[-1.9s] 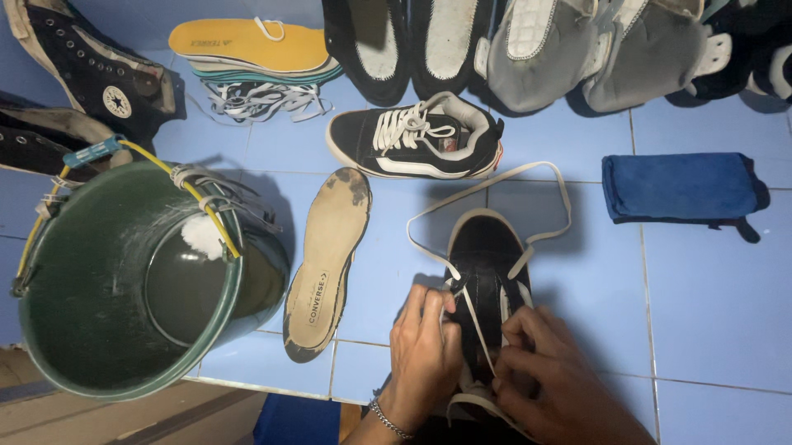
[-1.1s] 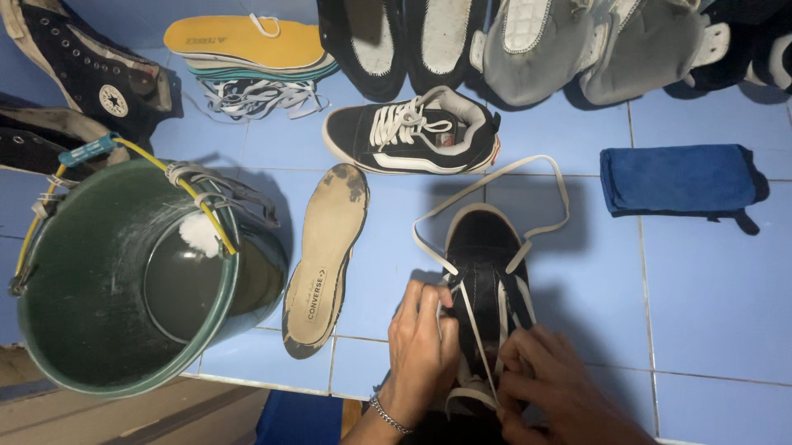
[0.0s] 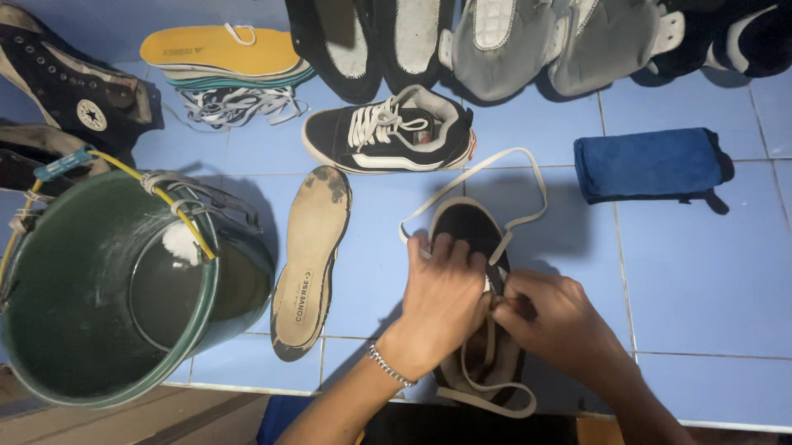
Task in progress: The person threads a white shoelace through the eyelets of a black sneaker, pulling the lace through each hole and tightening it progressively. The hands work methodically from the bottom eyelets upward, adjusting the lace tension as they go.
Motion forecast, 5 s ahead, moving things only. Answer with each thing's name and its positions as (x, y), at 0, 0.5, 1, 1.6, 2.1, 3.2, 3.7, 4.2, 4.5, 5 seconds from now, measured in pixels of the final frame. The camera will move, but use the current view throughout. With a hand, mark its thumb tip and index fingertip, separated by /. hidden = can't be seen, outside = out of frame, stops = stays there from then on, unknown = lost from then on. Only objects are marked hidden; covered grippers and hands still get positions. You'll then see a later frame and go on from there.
white shoelace: (488, 284) (490, 275) (490, 274) (492, 271) (487, 273) (475, 294) (477, 296) (477, 297) (477, 298) (471, 297)
left hand: (485, 292)/(470, 276) (469, 282)/(470, 282) (467, 281)/(471, 283) (457, 284)/(474, 274) (468, 277)/(470, 288) (458, 317)/(455, 329) (458, 335)/(453, 347) (455, 353)/(451, 367) (451, 364)/(451, 375) (442, 364)/(442, 365)

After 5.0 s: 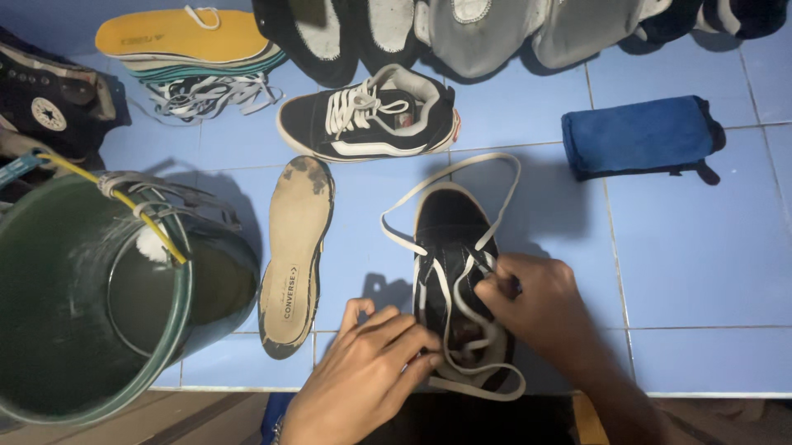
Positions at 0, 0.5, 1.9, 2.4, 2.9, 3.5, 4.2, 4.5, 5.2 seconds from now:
white shoelace: (459, 284) (442, 283) (438, 274) (436, 279) (440, 282) (442, 289) (446, 301) (446, 305) (460, 294)
left hand: (432, 356)/(432, 356) (455, 327)/(418, 244) (448, 303)/(416, 224) (435, 305)/(411, 225) (435, 305)/(411, 225) (433, 301)/(409, 224) (428, 296)/(407, 225) (426, 298)/(407, 227) (425, 282)/(435, 260)
right hand: (492, 284)/(517, 299) (450, 264)/(455, 249) (444, 271)/(453, 273) (443, 283)/(452, 290) (447, 298)/(460, 301) (452, 313)/(463, 320) (458, 338)/(470, 344) (458, 347)/(473, 352) (501, 276)/(505, 285)

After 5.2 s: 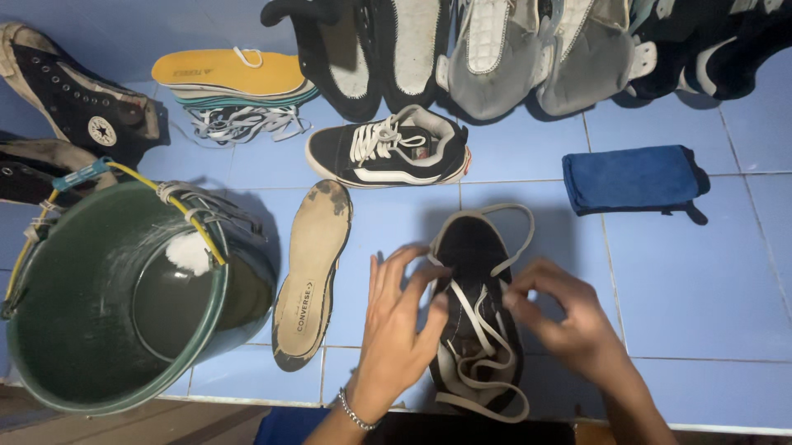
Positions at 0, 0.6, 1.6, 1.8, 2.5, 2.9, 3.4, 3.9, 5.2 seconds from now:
white shoelace: (470, 309) (484, 292) (488, 287) (487, 288) (479, 295) (478, 296) (477, 300) (478, 302) (439, 299)
left hand: (439, 297)/(449, 277) (484, 307)/(466, 298) (482, 303)/(470, 305) (479, 305)/(470, 307) (472, 321)/(461, 325) (463, 330)/(458, 333) (466, 343)/(458, 344) (468, 351)/(460, 349) (444, 326)/(408, 265)
right hand: (508, 296)/(512, 306) (490, 295)/(532, 309) (498, 300)/(524, 309) (497, 299)/(520, 310) (495, 294)/(521, 304) (494, 293)/(521, 303) (494, 293)/(521, 303) (493, 296)/(518, 305) (450, 287)/(453, 290)

